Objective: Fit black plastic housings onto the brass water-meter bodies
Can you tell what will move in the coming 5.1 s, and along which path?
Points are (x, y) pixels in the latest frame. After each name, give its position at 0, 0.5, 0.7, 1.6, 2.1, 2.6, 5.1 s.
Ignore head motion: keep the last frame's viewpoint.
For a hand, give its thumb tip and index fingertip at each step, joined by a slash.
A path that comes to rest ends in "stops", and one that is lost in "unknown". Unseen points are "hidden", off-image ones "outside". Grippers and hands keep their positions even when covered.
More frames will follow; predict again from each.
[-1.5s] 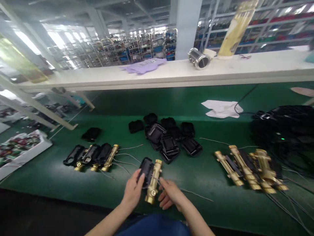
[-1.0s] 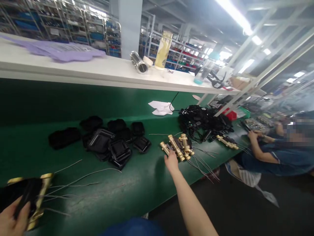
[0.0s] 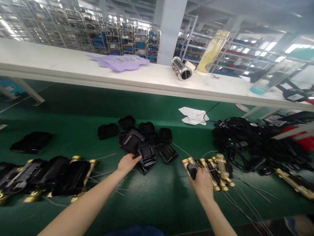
brass water-meter body: (190, 172) (172, 198) (168, 199) (164, 221) (163, 219) (153, 235) (154, 226)
black plastic housing: (147, 154) (143, 162) (133, 182) (133, 199) (142, 213) (139, 232) (155, 204)
left hand: (140, 155)/(135, 160) (135, 162)/(135, 165) (125, 184)/(125, 185) (125, 197)/(131, 189) (136, 234)/(143, 222) (143, 235)/(143, 221) (165, 206)/(159, 215)
right hand: (193, 175)/(196, 171) (168, 202)/(168, 195) (167, 197)/(166, 190) (167, 203)/(164, 208) (167, 198)/(164, 205) (157, 218)/(152, 225) (161, 210)/(157, 223)

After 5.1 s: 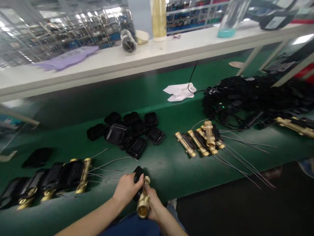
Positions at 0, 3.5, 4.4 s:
brass water-meter body: (144, 197) (104, 173) (104, 173)
black plastic housing: (138, 180) (92, 175) (92, 175)
brass water-meter body: (210, 133) (181, 162) (162, 181)
black plastic housing: (137, 147) (138, 146) (125, 173)
left hand: (142, 179)/(140, 187) (136, 158)/(138, 150) (103, 173)/(109, 170)
right hand: (147, 184)/(143, 193) (179, 167)/(185, 163) (158, 174)/(161, 180)

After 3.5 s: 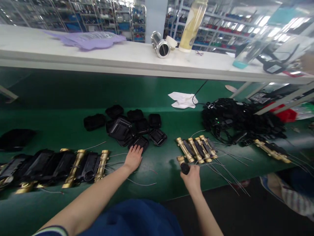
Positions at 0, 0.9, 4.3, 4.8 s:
brass water-meter body: (102, 166) (102, 166) (112, 161) (115, 161)
black plastic housing: (90, 167) (90, 167) (102, 159) (103, 159)
brass water-meter body: (184, 166) (163, 184) (116, 182) (109, 175)
black plastic housing: (140, 144) (119, 181) (106, 177) (93, 176)
left hand: (141, 156)/(143, 148) (114, 168)/(120, 166) (70, 178)/(62, 166) unknown
right hand: (182, 170)/(187, 166) (161, 174)/(164, 180) (118, 163)/(126, 160) (105, 176)/(113, 171)

